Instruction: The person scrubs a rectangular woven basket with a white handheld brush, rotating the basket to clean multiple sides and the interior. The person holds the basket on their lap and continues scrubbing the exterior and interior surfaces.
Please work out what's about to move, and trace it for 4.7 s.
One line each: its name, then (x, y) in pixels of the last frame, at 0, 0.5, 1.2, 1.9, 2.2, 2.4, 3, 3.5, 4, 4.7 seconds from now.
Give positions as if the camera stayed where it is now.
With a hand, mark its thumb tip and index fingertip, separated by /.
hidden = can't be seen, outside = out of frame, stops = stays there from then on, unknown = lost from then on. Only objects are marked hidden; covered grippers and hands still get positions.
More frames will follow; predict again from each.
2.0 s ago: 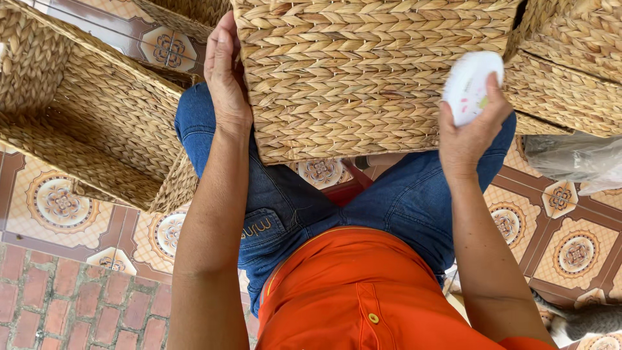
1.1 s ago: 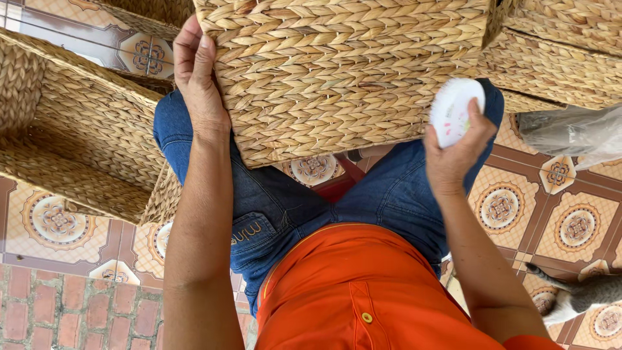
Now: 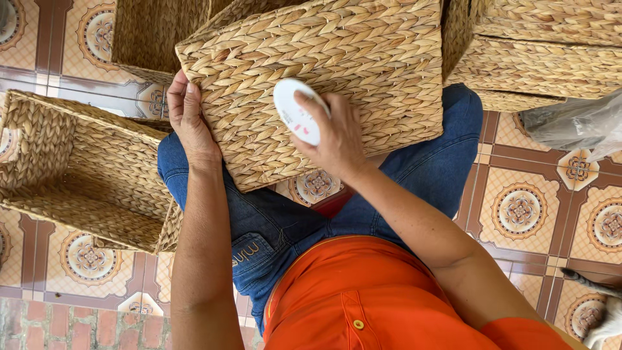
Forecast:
white oval scrub brush: (300, 111) (389, 53) (404, 19) (401, 15) (240, 53) (199, 81) (283, 81) (378, 79) (235, 154) (337, 137)
left hand: (189, 85)/(187, 74) (192, 86)/(191, 75) (191, 87)/(189, 76) (183, 88)/(183, 74) (184, 93)/(183, 75) (191, 95)/(189, 80) (167, 94)/(188, 74) (176, 90)/(189, 71) (173, 90)/(188, 73) (190, 89)/(187, 74)
right hand: (295, 139)/(304, 98) (363, 76)/(406, 37) (377, 40)/(425, 1) (378, 43)/(418, 2) (232, 84)/(247, 36) (204, 115)/(198, 62) (273, 109)/(288, 66) (363, 103)/(393, 64) (240, 178)/(238, 135) (327, 160)/(343, 126)

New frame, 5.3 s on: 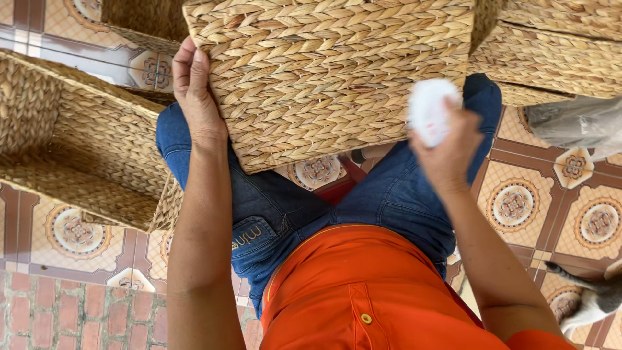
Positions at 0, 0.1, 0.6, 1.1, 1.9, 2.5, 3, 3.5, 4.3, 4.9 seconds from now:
white oval scrub brush: (433, 112) (468, 104) (387, 95) (354, 76) outside (336, 14) (367, 7) (346, 26) (336, 95) (267, 160)
right hand: (415, 132)/(450, 100) (441, 125)/(486, 95) (373, 119)/(400, 79) (338, 106)/(369, 60) (409, 26)/outside (326, 50)/outside (339, 34)/outside (334, 60)/(358, 16) (328, 120)/(343, 82) (273, 183)/(270, 143)

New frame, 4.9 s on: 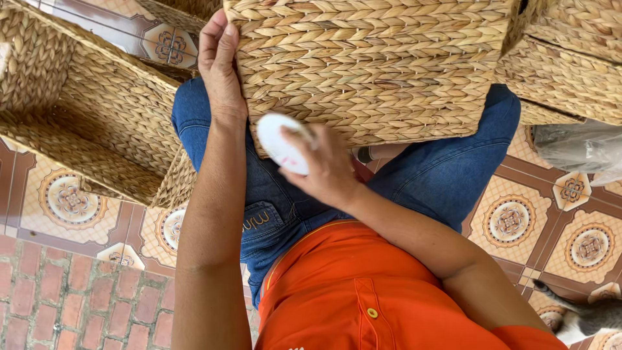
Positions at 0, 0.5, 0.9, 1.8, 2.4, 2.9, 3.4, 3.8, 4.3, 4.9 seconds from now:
rectangular woven basket: (367, 62) (364, 59) (362, 63) (361, 50) (380, 39) (382, 52) (382, 54) (368, 24) (367, 39) (370, 42)
white oval scrub brush: (285, 143) (481, 111) (359, 111) (526, 52) (544, 51) (526, 52) (528, 60) (501, 56) (492, 66) (288, 91)
left hand: (228, 29)/(226, 14) (227, 28)/(224, 10) (229, 23)/(228, 11) (220, 30)/(243, 29) (208, 18)/(249, 23) outside (256, 12)/outside (254, 23)/outside (248, 52)/(251, 44) (243, 76)/(244, 70)
right hand: (287, 168)/(292, 126) (452, 125)/(501, 101) (347, 134)/(375, 93) (502, 67)/(555, 45) (552, 64)/(568, 44) (533, 59)/(517, 48) (539, 72)/(515, 56) (513, 67)/(499, 55) (507, 66)/(503, 56) (289, 117)/(293, 77)

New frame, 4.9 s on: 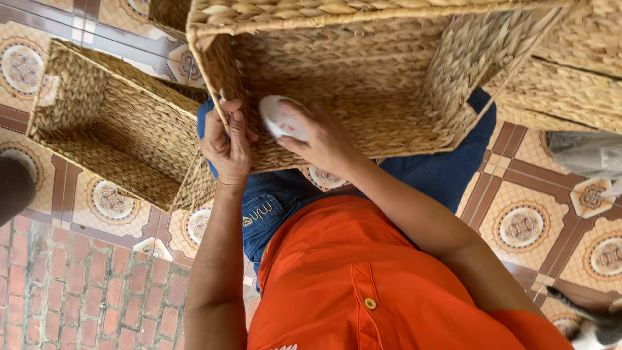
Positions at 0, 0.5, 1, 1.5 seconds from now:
white oval scrub brush: (284, 119) (366, 104) (380, 104) (273, 126)
right hand: (285, 142)/(287, 105) (358, 117)/(365, 93) (374, 115)/(372, 89) (271, 141)/(267, 114)

